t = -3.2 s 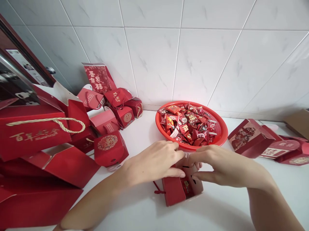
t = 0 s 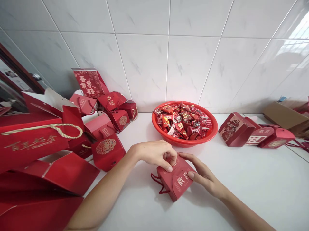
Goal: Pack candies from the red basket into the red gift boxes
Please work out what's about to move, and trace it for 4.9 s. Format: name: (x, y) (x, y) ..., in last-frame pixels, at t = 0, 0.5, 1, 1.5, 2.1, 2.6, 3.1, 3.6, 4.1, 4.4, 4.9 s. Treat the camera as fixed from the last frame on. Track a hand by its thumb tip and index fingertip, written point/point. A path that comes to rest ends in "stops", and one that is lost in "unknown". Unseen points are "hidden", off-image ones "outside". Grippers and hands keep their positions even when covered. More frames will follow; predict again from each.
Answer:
small red gift box with red cord handles: (176, 176) (177, 177) (182, 176) (189, 172) (190, 173) (190, 174) (191, 172) (193, 175) (195, 173) (219, 163) (226, 142)
left hand: (171, 172)/(170, 169) (179, 174)/(170, 168) (182, 171)/(175, 166) (193, 168)/(183, 162) (169, 181)/(160, 173) (171, 162)/(176, 160) (167, 178)/(162, 179) (194, 162)/(203, 168) (194, 164)/(210, 159) (197, 169)/(210, 161) (194, 167)/(204, 167)
right hand: (187, 171)/(179, 156) (186, 172)/(183, 156) (206, 158)/(203, 154) (199, 165)/(198, 158) (189, 174)/(187, 166) (189, 173)/(187, 165) (190, 171)/(188, 165) (194, 166)/(191, 160) (204, 160)/(201, 161) (232, 143)/(233, 145) (229, 133)/(230, 133)

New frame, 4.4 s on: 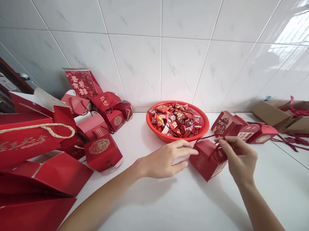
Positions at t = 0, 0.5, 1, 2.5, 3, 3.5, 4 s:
small red gift box with red cord handles: (209, 158) (216, 139) (214, 136) (223, 131) stops
red gift box with gold rope handle: (28, 136) (28, 136) (28, 136) (28, 136) (28, 136) (28, 136) (27, 124)
left hand: (188, 164)/(200, 156) (185, 163)/(195, 162) (184, 166)/(192, 165) (131, 116)/(136, 113) (52, 101)/(47, 94) unknown
right hand: (220, 139)/(221, 141) (218, 130)/(220, 130) (213, 135)/(214, 134) (206, 139)/(203, 138) (198, 144)/(196, 144) (197, 144)/(195, 146) (196, 145)/(194, 146)

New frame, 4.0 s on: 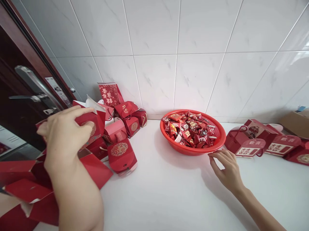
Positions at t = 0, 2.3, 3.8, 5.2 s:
red gift box with gold rope handle: (80, 127) (88, 150) stops
right hand: (212, 156)/(209, 158) (212, 158)/(208, 159) (226, 162)/(223, 155) (212, 131)/(211, 140)

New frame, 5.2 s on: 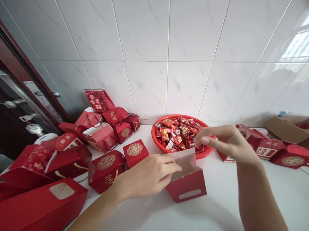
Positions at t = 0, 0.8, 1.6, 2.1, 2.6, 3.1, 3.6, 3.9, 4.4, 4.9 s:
open red gift box with slot handle: (185, 178) (169, 177) stops
dark red candy packet with round white label: hidden hidden (174, 135) (174, 134) (174, 133) (173, 134) (169, 131) (166, 131) (163, 131) (163, 133)
left hand: (168, 171)/(180, 175) (166, 164)/(175, 168) (171, 140)/(172, 136) (172, 137)/(173, 135) (168, 133)/(172, 136) (176, 140)/(175, 136) (171, 135)/(172, 134) (169, 135)/(166, 133) (167, 135)/(167, 131) (173, 139)/(171, 131)
right hand: (199, 140)/(199, 148) (194, 145)/(193, 141) (177, 132)/(178, 121) (178, 131)/(177, 124) (174, 134)/(179, 136) (173, 137)/(177, 138) (177, 135)/(177, 136) (185, 148)/(186, 148) (178, 136)/(175, 135) (172, 134)/(171, 134)

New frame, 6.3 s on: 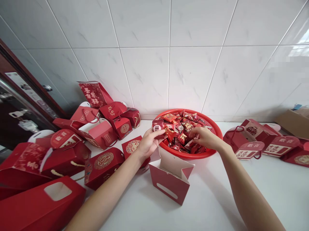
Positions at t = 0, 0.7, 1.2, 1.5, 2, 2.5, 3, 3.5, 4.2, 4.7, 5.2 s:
dark red candy packet with round white label: (157, 126) (157, 127) (158, 127) (158, 127) (158, 127) (159, 127) (160, 127) (161, 128) (166, 128) (165, 129) (169, 133)
red candy packet with gold characters: hidden hidden hidden hidden (185, 128) (187, 123) (179, 129) (177, 132) (181, 127) (178, 130) (183, 136)
white and red candy packet: hidden (196, 129) (204, 133) stops
left hand: (167, 130)/(164, 128) (167, 131)/(164, 127) (168, 131)/(166, 127) (168, 131)/(166, 127) (169, 132)/(166, 127) (170, 132)/(166, 128) (171, 132)/(167, 127) (169, 128)/(169, 126) (168, 126)/(171, 128) (171, 128)/(172, 126) (175, 133)/(175, 133)
right hand: (196, 139)/(191, 140) (204, 126)/(199, 128) (188, 138)/(177, 136) (192, 140)/(183, 141) (185, 123)/(187, 123) (182, 128)/(184, 123) (177, 133)/(175, 133) (172, 136)/(173, 134) (174, 131)/(176, 129) (175, 134)/(175, 128) (173, 144)/(171, 132)

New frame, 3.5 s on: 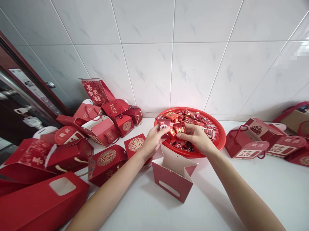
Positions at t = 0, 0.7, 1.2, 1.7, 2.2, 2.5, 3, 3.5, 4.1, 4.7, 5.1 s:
dark red candy packet with round white label: (164, 126) (169, 126) (168, 127) (171, 131) (170, 131) (170, 132) stops
red candy packet with gold characters: (180, 130) (184, 125) (181, 128) (186, 134) (184, 133) (185, 134) (185, 134) (180, 128) stops
left hand: (172, 126)/(171, 124) (172, 124)/(174, 126) (174, 126)/(175, 124) (178, 131)/(178, 131) (178, 131)/(178, 130) (180, 133)/(180, 130) (177, 129)/(178, 131) (174, 125)/(173, 127) stops
right hand: (175, 134)/(176, 132) (177, 129)/(179, 127) (178, 132)/(178, 127) (176, 143)/(174, 130) (174, 141)/(181, 144) (174, 144)/(180, 144) (185, 128)/(185, 132) (208, 140)/(198, 136) (202, 145)/(199, 141) (193, 132)/(194, 133) (192, 137)/(188, 138)

